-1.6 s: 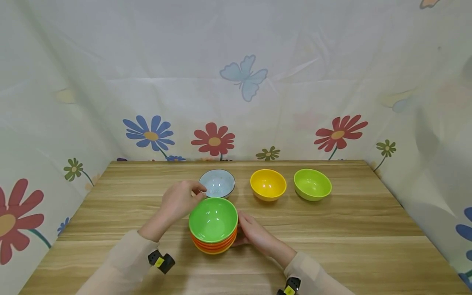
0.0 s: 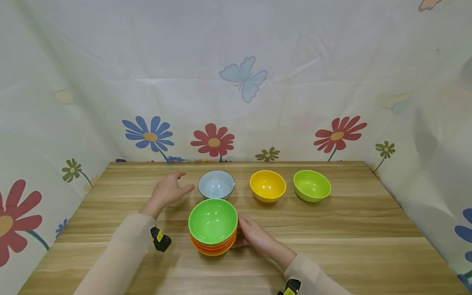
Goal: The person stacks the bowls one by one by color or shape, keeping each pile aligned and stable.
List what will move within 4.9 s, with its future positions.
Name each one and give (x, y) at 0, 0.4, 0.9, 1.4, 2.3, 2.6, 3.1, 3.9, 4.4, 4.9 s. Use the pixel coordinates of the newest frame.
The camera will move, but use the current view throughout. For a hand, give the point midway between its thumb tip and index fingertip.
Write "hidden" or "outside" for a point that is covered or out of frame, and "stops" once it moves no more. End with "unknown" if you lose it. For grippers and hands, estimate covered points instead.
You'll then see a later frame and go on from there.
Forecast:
left hand: (194, 178) (195, 176) (201, 174) (206, 177) (209, 181) stops

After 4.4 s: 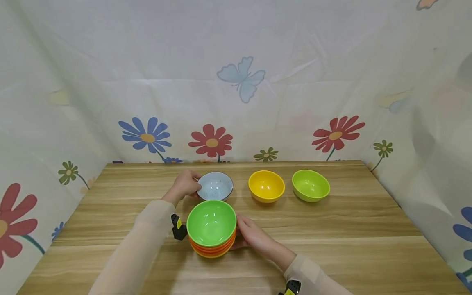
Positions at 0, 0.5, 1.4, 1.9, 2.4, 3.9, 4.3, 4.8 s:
light blue ceramic bowl: (215, 187) (213, 188) (201, 185) (194, 182) (188, 179) (204, 202) (209, 211) (210, 215)
left hand: (206, 183) (204, 183) (193, 177) (186, 172) (181, 168) (202, 184) (208, 190) (210, 195)

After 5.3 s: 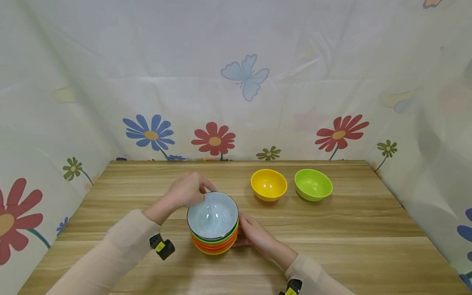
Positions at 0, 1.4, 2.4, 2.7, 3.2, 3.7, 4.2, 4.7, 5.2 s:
left hand: (213, 195) (215, 196) (216, 195) (214, 193) (205, 190) (199, 197) (198, 204) (202, 209) (202, 211)

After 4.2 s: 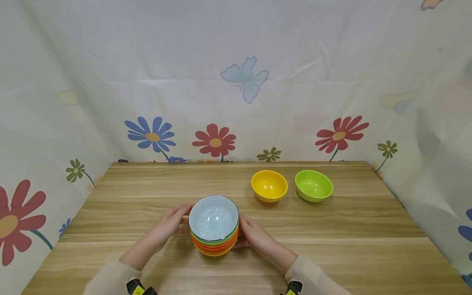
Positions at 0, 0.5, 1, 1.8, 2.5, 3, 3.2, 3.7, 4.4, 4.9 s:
right hand: (235, 213) (235, 214) (235, 214) (235, 213) (237, 212) (239, 212) (240, 213) (250, 208) (268, 192) (279, 181)

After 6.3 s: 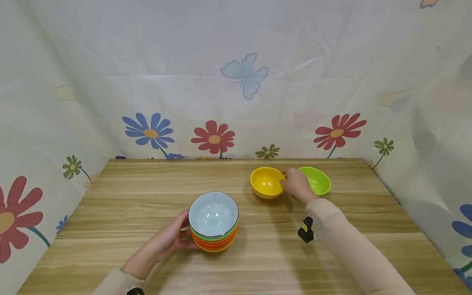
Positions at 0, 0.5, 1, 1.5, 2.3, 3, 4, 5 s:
yellow plastic bowl: (268, 183) (268, 183) (268, 183) (268, 182) (269, 183) (267, 185) (262, 185) (253, 180)
right hand: (284, 175) (285, 175) (285, 176) (285, 177) (285, 176) (284, 174) (273, 168) (260, 161)

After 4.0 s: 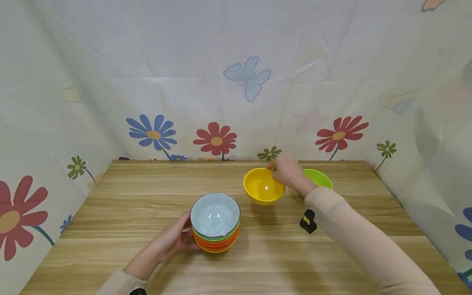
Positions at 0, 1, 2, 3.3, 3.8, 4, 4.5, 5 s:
yellow plastic bowl: (264, 186) (255, 181) (234, 187) (216, 207) (214, 211) stops
right hand: (274, 169) (261, 163) (241, 166) (224, 183) (224, 186) stops

